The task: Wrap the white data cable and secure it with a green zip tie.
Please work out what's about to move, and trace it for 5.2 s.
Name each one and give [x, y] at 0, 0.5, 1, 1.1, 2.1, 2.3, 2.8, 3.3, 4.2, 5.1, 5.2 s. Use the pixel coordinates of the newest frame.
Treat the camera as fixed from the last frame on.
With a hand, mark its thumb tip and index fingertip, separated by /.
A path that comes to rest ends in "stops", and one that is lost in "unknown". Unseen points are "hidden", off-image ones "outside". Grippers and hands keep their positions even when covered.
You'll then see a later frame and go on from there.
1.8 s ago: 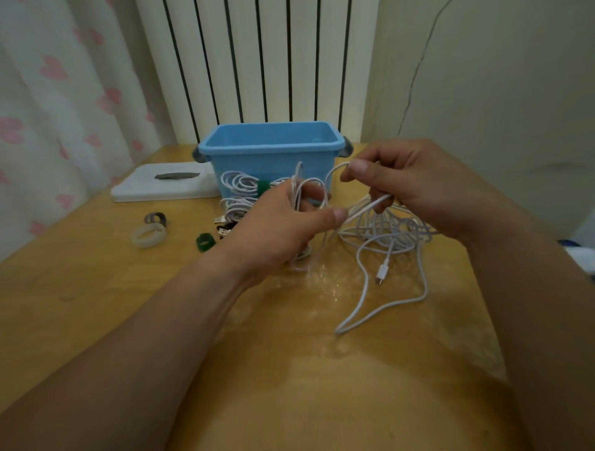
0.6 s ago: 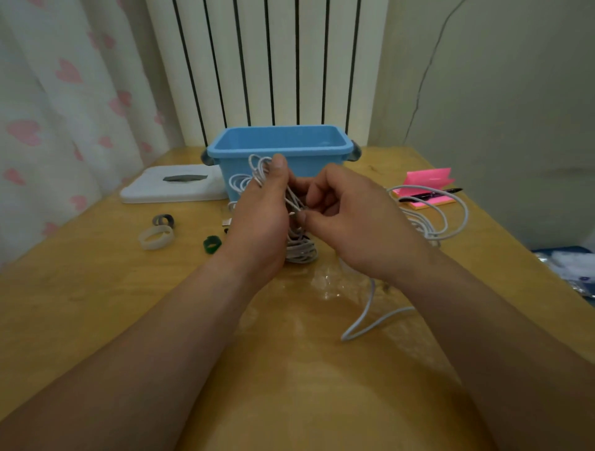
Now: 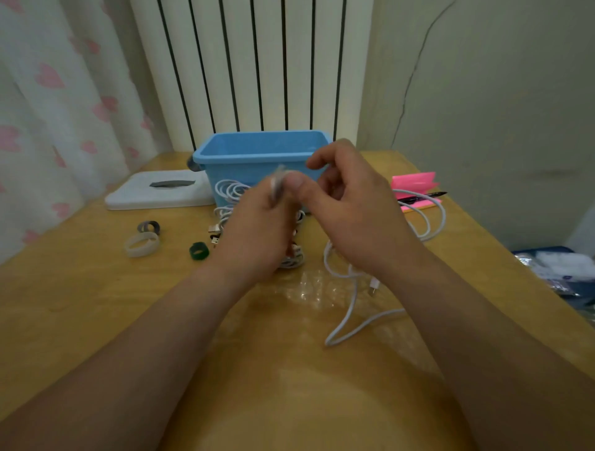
thin white data cable: [278, 189] [314, 212] [335, 196] [329, 197] [67, 137] [132, 123] [273, 176] [270, 173] [295, 173] [290, 174] [290, 172]
green cable tie: [199, 251] [199, 251] [199, 251] [199, 251] [209, 194] [211, 179] hidden hidden [285, 180] stops
left hand: [301, 182]/[308, 206] [344, 230]/[339, 190] [333, 206]/[322, 229] [328, 201]/[320, 227] [96, 141]/[102, 156] [152, 129]/[165, 150] [289, 175]/[296, 196] [287, 182]/[289, 192] [297, 198]/[308, 214] [271, 176]/[291, 169] [271, 173]/[295, 163]
right hand: [290, 175]/[309, 175] [294, 189]/[305, 205] [330, 163]/[336, 183] [325, 157]/[329, 179] [174, 243]/[185, 249] [219, 186]/[224, 185] [299, 188]/[296, 197] [297, 199]/[292, 210] [298, 184]/[293, 196] [295, 184]/[289, 189] [293, 184]/[281, 181]

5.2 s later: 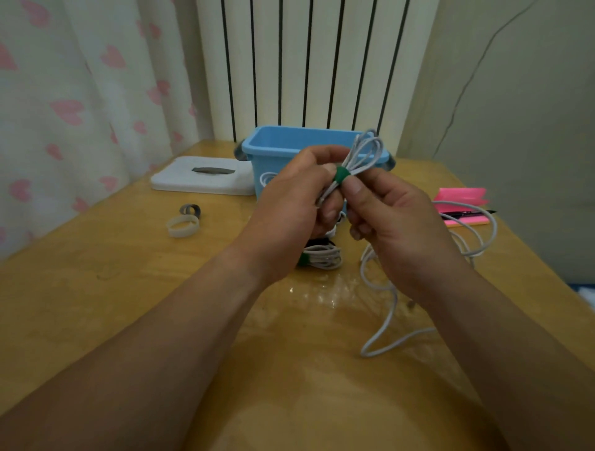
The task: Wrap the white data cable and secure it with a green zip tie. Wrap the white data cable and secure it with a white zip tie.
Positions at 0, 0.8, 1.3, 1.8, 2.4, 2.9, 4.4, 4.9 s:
thin white data cable: [345, 171] [360, 178] [357, 181] [364, 167] [355, 174] [366, 171] [283, 272] [283, 272]
green cable tie: [341, 174] [352, 183] [351, 184] [360, 170] [351, 176] [361, 172] hidden [292, 272]
left hand: [326, 170]/[352, 162] [353, 194]/[346, 191] [353, 192]/[343, 193] [350, 177]/[351, 197] [348, 168]/[356, 217] [351, 165]/[359, 207] [358, 203]/[349, 220] [433, 332]/[426, 268]
right hand: [346, 183]/[334, 179] [355, 182]/[359, 207] [357, 185]/[357, 196] [365, 174]/[362, 189] [360, 175]/[345, 181] [370, 165]/[356, 181] [375, 213]/[384, 215] [452, 180]/[459, 185]

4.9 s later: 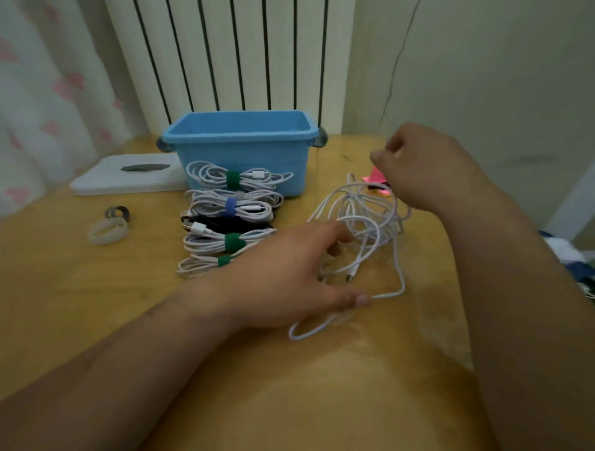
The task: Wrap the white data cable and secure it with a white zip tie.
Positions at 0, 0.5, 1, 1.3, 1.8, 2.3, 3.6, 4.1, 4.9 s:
long thick white data cable: [367, 240] [358, 202] [317, 225] [295, 231] [356, 243] [300, 232] [249, 190] [225, 197] [213, 164]
off-white data cable: [358, 206] [395, 135] [364, 198] stops
left hand: [365, 298]/[358, 238] [375, 249]/[351, 254] [288, 160]/[315, 199] [273, 150]/[304, 191] [392, 222]/[366, 261] [290, 154]/[292, 221] [262, 139]/[275, 119] [90, 83]/[137, 121] [204, 106]/[230, 122]
right hand: [378, 148]/[387, 153] [422, 95]/[408, 104] [375, 141]/[374, 141] [356, 281]/[340, 271] [416, 78]/[417, 91] [382, 121]/[370, 122] [270, 156]/[255, 162] [265, 208]/[262, 207] [277, 167]/[274, 174]

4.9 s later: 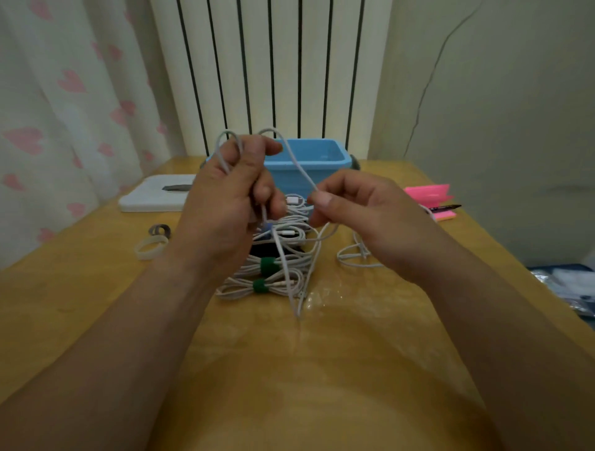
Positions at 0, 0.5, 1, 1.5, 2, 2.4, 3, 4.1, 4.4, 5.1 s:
long thick white data cable: [270, 200] [260, 206] [252, 206] [307, 208] [269, 188] [275, 201] [226, 161] [262, 197] [271, 192] [263, 185]
left hand: [256, 143]/[277, 157] [232, 138]/[263, 166] [177, 103]/[196, 127] [345, 212]/[333, 231] [287, 156]/[277, 190] [286, 153]/[323, 183] [253, 139]/[247, 152] [283, 164]/[276, 182] [313, 156]/[300, 176] [291, 171]/[283, 201]
right hand: [319, 199]/[314, 205] [270, 234]/[275, 227] [278, 220]/[294, 222] [327, 212]/[327, 202] [326, 197]/[324, 222] [285, 209]/[296, 248] [313, 271]/[290, 263] [336, 157]/[325, 202] [300, 202]/[309, 230] [337, 220]/[333, 206]

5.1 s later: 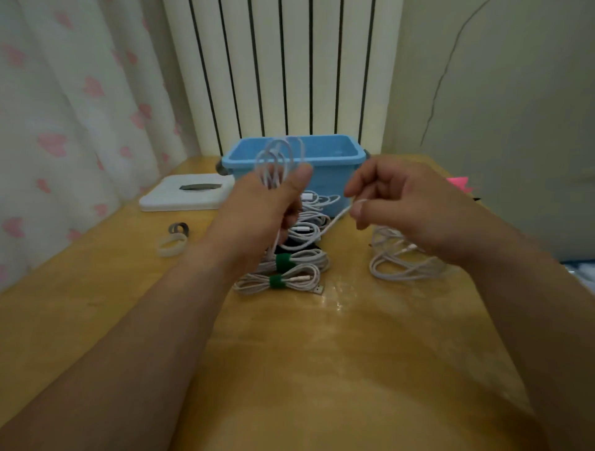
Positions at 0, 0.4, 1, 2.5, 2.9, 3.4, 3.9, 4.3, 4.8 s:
long thick white data cable: [279, 181] [326, 213] [301, 184] [307, 185] [297, 182] [264, 189] [335, 208] [266, 178] [302, 192]
left hand: [307, 167]/[299, 197] [353, 231]/[355, 233] [347, 187]/[335, 202] [330, 190]/[335, 198] [333, 167]/[332, 198] [269, 162]/[285, 177] [361, 217]/[359, 218] [295, 165]/[294, 186] [339, 174]/[348, 202]
right hand: [353, 215]/[349, 201] [338, 198]/[353, 184] [334, 204]/[336, 231] [358, 208]/[358, 201] [351, 171]/[347, 202] [321, 223]/[328, 216] [356, 202]/[367, 198] [361, 183]/[353, 195] [329, 192]/[325, 203]

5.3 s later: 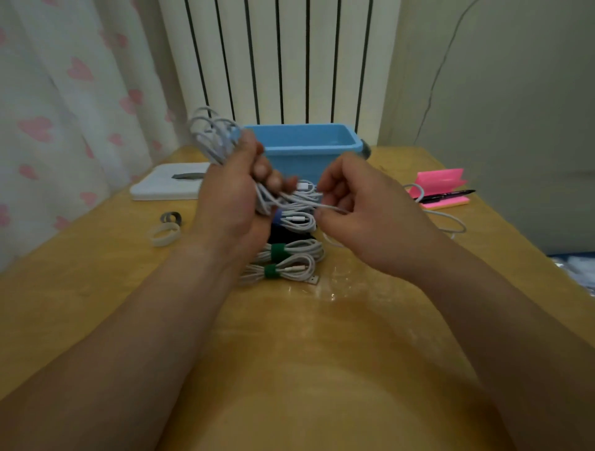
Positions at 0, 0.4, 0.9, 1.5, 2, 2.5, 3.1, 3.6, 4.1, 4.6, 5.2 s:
long thick white data cable: [237, 166] [264, 165] [270, 172] [315, 187] [337, 208] [352, 227] [211, 214] [57, 224] [153, 191] [297, 156] [313, 177]
white cable tie: [165, 234] [165, 234] [165, 234] [165, 234] [165, 234] [165, 234] [165, 234] [180, 210] [206, 171] [367, 171] [346, 201]
left hand: [249, 136]/[262, 153] [295, 152]/[288, 175] [296, 158]/[294, 179] [345, 172]/[356, 206] [374, 235]/[361, 245] [375, 220]/[374, 246] [240, 230]/[253, 248] [76, 222]/[97, 239] [183, 186]/[185, 232] [325, 154]/[334, 179] [332, 181]/[337, 214]
right hand: [319, 212]/[322, 196] [348, 182]/[337, 185] [331, 222]/[322, 214] [339, 195]/[341, 185] [321, 172]/[316, 150] [339, 167]/[322, 170] [166, 115]/[192, 193] [139, 269]/[142, 247] [207, 201]/[197, 202] [381, 173]/[386, 196] [354, 203]/[346, 223]

